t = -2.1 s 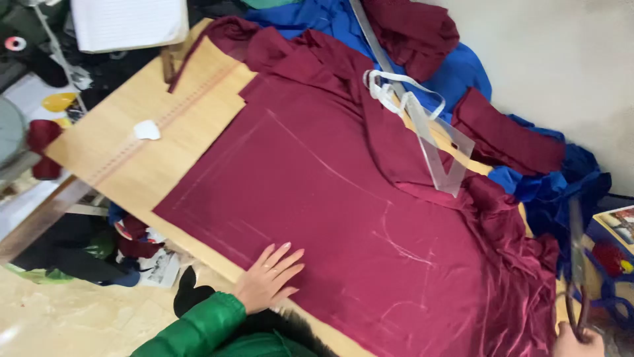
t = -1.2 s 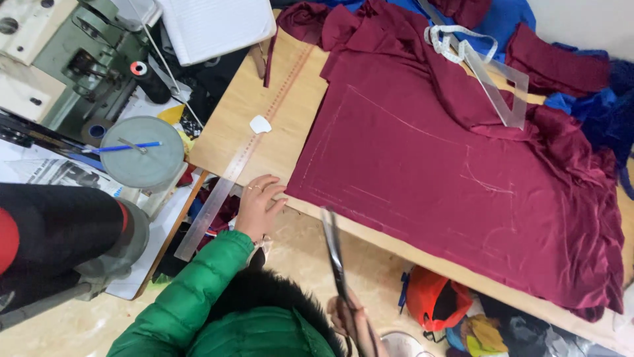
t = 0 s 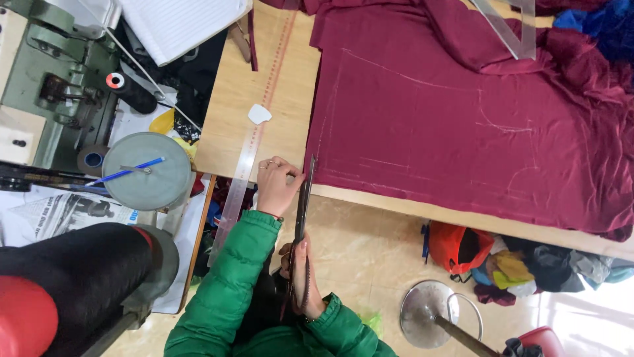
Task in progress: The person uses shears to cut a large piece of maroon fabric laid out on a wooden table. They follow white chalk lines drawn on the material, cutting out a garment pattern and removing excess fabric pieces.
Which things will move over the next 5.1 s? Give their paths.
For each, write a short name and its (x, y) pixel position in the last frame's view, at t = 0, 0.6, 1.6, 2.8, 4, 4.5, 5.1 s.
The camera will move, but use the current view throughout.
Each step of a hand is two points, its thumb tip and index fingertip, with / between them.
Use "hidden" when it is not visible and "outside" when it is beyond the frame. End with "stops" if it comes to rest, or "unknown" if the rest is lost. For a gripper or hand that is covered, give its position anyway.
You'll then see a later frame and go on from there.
large dark tailor's shears: (300, 233) (299, 231) (303, 209) (307, 186) (316, 150) (321, 125) (324, 110)
thin maroon fabric strip: hidden (304, 168) (303, 168) (301, 156) (297, 149) (296, 148) (297, 143)
left hand: (302, 174)/(300, 179) (299, 176)/(299, 182) (299, 182)/(296, 184) (287, 187)/(284, 189) (276, 190)/(272, 192) (274, 192)/(271, 192) (270, 192)/(271, 191)
right hand: (302, 240)/(290, 230) (302, 235)/(290, 227) (313, 205)/(290, 207) (317, 175)/(290, 185) (324, 142)/(297, 158) (328, 121)/(303, 136) (332, 105)/(308, 123)

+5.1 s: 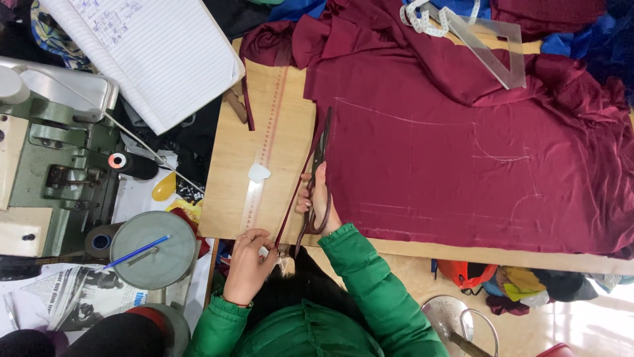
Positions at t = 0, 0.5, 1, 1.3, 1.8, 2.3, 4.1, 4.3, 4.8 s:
large dark tailor's shears: (318, 167) (319, 162) (320, 150) (321, 146) (325, 158) (368, 302) (555, 302) (556, 295) (564, 292)
thin maroon fabric strip: (294, 198) (293, 200) (293, 195) (293, 196) (296, 183) (288, 186) stops
left hand: (271, 250)/(272, 249) (271, 250)/(271, 249) (271, 250)/(270, 250) (271, 251)/(271, 250) (273, 245)/(272, 246) (281, 245)/(278, 238) (511, 284)/(522, 259) stops
right hand: (326, 163)/(304, 179) (327, 156)/(305, 173) (329, 144)/(307, 162) (330, 138)/(308, 156) (335, 149)/(316, 171) (380, 314)/(354, 308) (572, 312)/(538, 309) (568, 304)/(544, 305) (576, 301)/(546, 286)

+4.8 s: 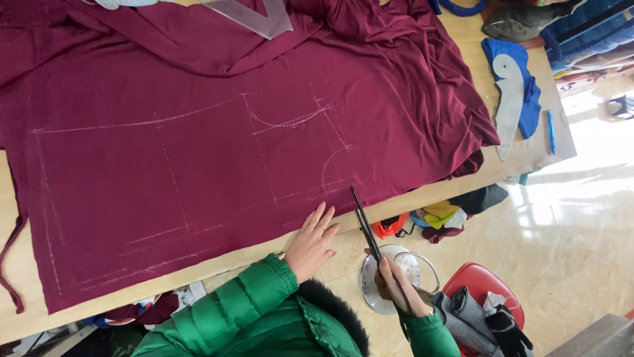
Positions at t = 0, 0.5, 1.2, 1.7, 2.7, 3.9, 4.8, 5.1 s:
large dark tailor's shears: (375, 252) (403, 241) (414, 198) (403, 191) (377, 202) (329, 210) (286, 225) (285, 229)
long maroon fabric strip: hidden hidden (362, 206) (363, 206) (360, 210) (340, 207) (325, 211) (323, 214)
left hand: (336, 254)/(337, 224) (322, 241)/(323, 232) (353, 211)/(355, 208) (351, 208)/(356, 209) (352, 209)/(358, 209) (358, 207)/(358, 206) (360, 209)/(363, 211) (356, 214)/(360, 213)
right hand: (382, 259)/(363, 250) (432, 265)/(413, 248) (435, 195)/(406, 206) (420, 188)/(393, 195) (386, 204)/(373, 211) (337, 210)/(349, 210) (292, 226)/(307, 229) (290, 232)/(307, 231)

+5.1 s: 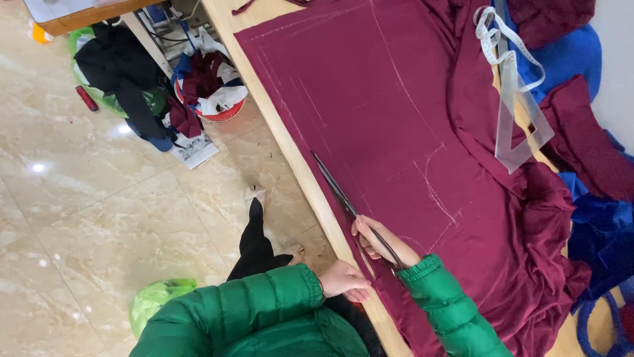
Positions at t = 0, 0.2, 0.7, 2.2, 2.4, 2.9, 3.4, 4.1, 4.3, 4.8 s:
large dark tailor's shears: (355, 213) (352, 207) (347, 200) (322, 147) (318, 141) (310, 122) (301, 107) (286, 83) stops
long maroon fabric strip: (356, 250) (352, 244) (332, 207) (318, 169) (318, 171) (312, 164) stops
left hand: (371, 285)/(369, 289) (351, 255)/(351, 256) (311, 153)/(306, 159) (312, 157)/(307, 163) (313, 159)/(312, 164) (312, 158)/(310, 163) (312, 161)/(311, 165) stops
right hand: (356, 218)/(355, 236) (357, 211)/(345, 223) (357, 212)/(337, 205) (324, 146)/(317, 164) (321, 138)/(312, 152) (312, 122)/(304, 138) (302, 109)/(300, 131) (284, 82)/(287, 110) stops

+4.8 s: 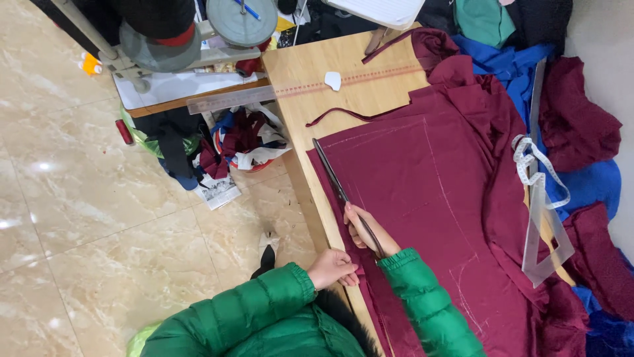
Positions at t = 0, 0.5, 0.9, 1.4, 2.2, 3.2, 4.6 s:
large dark tailor's shears: (346, 200) (384, 274) (363, 316) (354, 337) (333, 336) outside outside
long maroon fabric strip: (355, 264) (283, 234) (191, 180) (254, 146) hidden hidden hidden
left hand: (359, 267)/(355, 265) (273, 232)/(275, 235) (247, 191)/(245, 189) (232, 127)/(231, 125) (313, 259)/(320, 260) outside outside
right hand: (346, 205)/(344, 223) (394, 282)/(369, 287) (373, 332)/(347, 330) outside/(335, 352) outside/(332, 325) outside outside

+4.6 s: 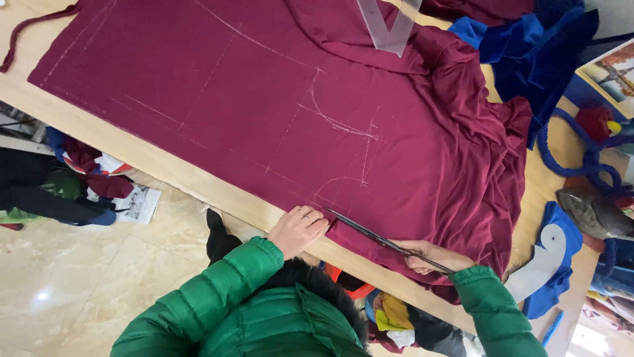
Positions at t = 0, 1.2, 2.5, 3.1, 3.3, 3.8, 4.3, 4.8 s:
large dark tailor's shears: (391, 245) (384, 242) (293, 276) (289, 268) (293, 268) (335, 273) (377, 265) (379, 276)
small maroon fabric scrap: hidden hidden (305, 208) (303, 211) (303, 210) (313, 214) (314, 217) (313, 223)
left hand: (327, 226)/(326, 224) (324, 225)/(325, 221) (294, 209)/(302, 209) (294, 210)/(303, 210) (294, 209)/(303, 209) (288, 242)/(302, 229) (303, 238)/(314, 219) (317, 230)/(325, 218)
right hand: (406, 264)/(387, 243) (394, 256)/(379, 238) (288, 292)/(289, 275) (285, 281)/(271, 268) (292, 285)/(276, 271) (335, 297)/(333, 270) (383, 285)/(370, 257) (391, 301)/(375, 267)

